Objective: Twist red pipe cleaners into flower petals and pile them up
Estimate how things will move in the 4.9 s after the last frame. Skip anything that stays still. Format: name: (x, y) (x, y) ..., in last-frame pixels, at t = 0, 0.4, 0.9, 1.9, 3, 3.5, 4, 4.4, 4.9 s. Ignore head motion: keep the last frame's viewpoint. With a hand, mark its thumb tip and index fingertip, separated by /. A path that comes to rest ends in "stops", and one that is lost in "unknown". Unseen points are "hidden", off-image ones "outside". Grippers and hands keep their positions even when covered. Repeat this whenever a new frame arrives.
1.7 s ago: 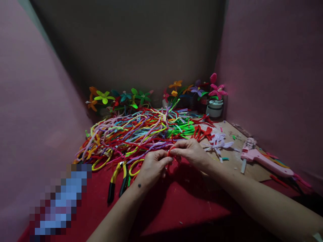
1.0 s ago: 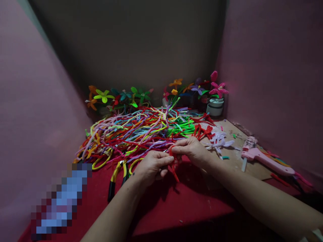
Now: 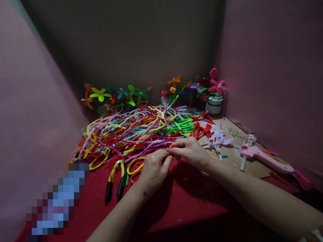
red pipe cleaner petal: (171, 150) (171, 161) (170, 158) (168, 154) (165, 153) (170, 154) (171, 151) (173, 145) (173, 146)
left hand: (171, 156)/(170, 165) (174, 156)/(168, 166) (175, 157)/(170, 165) (172, 154)/(168, 163) (165, 145)/(163, 150) (169, 151)/(166, 153) (168, 146)/(167, 148) (171, 150)/(169, 154) (172, 152)/(170, 155)
right hand: (171, 151)/(173, 157) (172, 149)/(167, 149) (171, 148)/(172, 153) (171, 146)/(170, 149) (164, 157)/(168, 164) (168, 158)/(170, 166) (170, 153)/(172, 156) (172, 146)/(173, 148) (170, 150)/(177, 154)

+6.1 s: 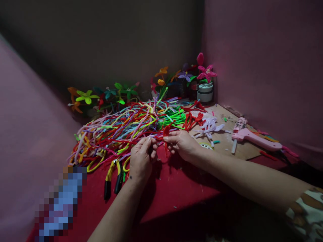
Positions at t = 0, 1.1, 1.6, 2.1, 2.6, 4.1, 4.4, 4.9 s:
scissors with yellow and red handles: (127, 165) (145, 158) (146, 158) (138, 161) (148, 160) (156, 158) (157, 159) (158, 159)
left hand: (153, 137)/(156, 142) (145, 157)/(145, 159) (137, 163)/(139, 164) (136, 163)/(137, 151) (142, 159)/(148, 146) (151, 155)/(154, 145) (154, 157)/(157, 148) (153, 157)/(157, 146)
right hand: (163, 140)/(165, 141) (168, 131)/(173, 133) (164, 138)/(167, 139) (167, 136)/(170, 136) (166, 137)/(169, 138) (164, 143)/(166, 140) stops

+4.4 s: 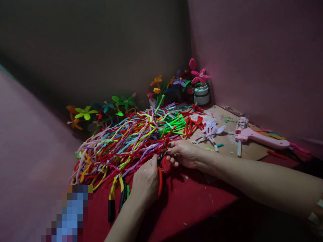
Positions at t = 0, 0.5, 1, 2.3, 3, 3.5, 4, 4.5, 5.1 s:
red pipe cleaner petal: (166, 145) (166, 145) (166, 145) (167, 142) (162, 145) (180, 111) (192, 123) hidden hidden
scissors with yellow and red handles: (160, 170) (162, 170) (161, 169) (156, 167) (151, 171) stops
left hand: (157, 168)/(160, 157) (157, 169)/(159, 156) (157, 169)/(158, 156) (156, 168)/(155, 163) (166, 147)/(166, 151) (187, 115)/(183, 121) (173, 120)/(170, 122) (122, 127)/(122, 125) (128, 118)/(127, 119)
right hand: (167, 154)/(167, 151) (166, 155)/(166, 152) (166, 156)/(166, 152) (167, 148)/(171, 150) (167, 155)/(170, 158) (164, 160)/(157, 162) unknown

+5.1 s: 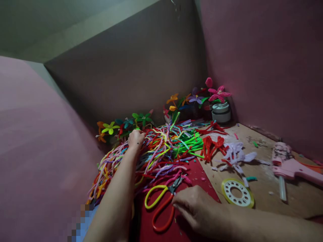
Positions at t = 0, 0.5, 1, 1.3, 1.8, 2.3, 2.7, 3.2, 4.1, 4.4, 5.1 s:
long red pipe cleaner: hidden hidden (144, 130) (136, 129) (121, 126) (96, 122) (191, 155) (204, 163) (195, 161) (210, 161) (210, 152)
left hand: (145, 134)/(144, 134) (146, 131)/(149, 130) (138, 129)/(138, 130) (122, 131)/(125, 130) unknown
right hand: (181, 208)/(183, 215) (181, 214)/(182, 215) (181, 210)/(182, 215) (179, 206)/(181, 213) (176, 190)/(173, 197) (176, 192)/(178, 204) (188, 156)/(183, 165) (207, 131)/(207, 134) (192, 151)/(193, 155) (210, 134)/(211, 136) (218, 122)/(220, 124)

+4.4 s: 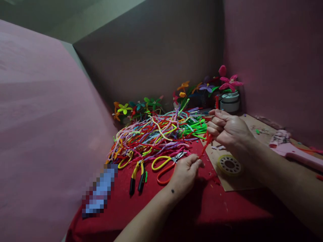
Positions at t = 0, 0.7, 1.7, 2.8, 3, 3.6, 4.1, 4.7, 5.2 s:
long red pipe cleaner: (210, 134) (211, 127) (201, 130) (211, 124) (209, 118) (213, 118) (213, 121) (216, 119) (219, 116)
left hand: (201, 161)/(204, 169) (191, 153)/(192, 160) (197, 159)/(201, 164) (193, 158)/(190, 157) (184, 149)/(180, 150) (194, 159)/(194, 161) (196, 161)/(195, 159) (194, 160)/(196, 166) (193, 153)/(194, 154)
right hand: (214, 113)/(214, 114) (223, 103)/(224, 105) (201, 118)/(196, 127) (204, 118)/(196, 126) (204, 120)/(196, 132) (209, 115)/(202, 125) (209, 116)/(202, 126) (209, 116)/(204, 124) (211, 114)/(204, 123)

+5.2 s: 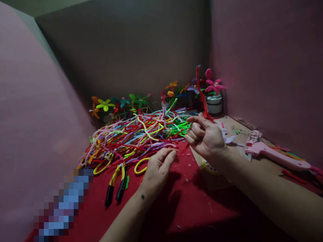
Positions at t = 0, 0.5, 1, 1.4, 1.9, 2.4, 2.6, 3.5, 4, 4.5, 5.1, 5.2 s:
long red pipe cleaner: (205, 116) (189, 139) (182, 147) (166, 148) (155, 140) (155, 131) (161, 129) (169, 137) (169, 138) (169, 140) (168, 143) (168, 143)
left hand: (179, 154)/(180, 154) (171, 163)/(165, 172) (164, 168)/(157, 178) (148, 157)/(149, 164) (179, 152)/(177, 145) (183, 144)/(180, 138) (179, 139)/(178, 138) (164, 138)/(161, 139) (166, 140)/(166, 140) (167, 144)/(165, 143) (170, 145)/(169, 146) (172, 146)/(171, 147)
right hand: (197, 113)/(191, 122) (198, 113)/(192, 121) (203, 114)/(199, 114) (198, 120)/(197, 119) (198, 122)/(199, 120) (196, 123)/(195, 122) (194, 123)/(193, 121) (175, 134)/(175, 135) (175, 134)/(177, 136) (175, 134)/(176, 137) (173, 137)/(174, 139) (172, 139)/(174, 141)

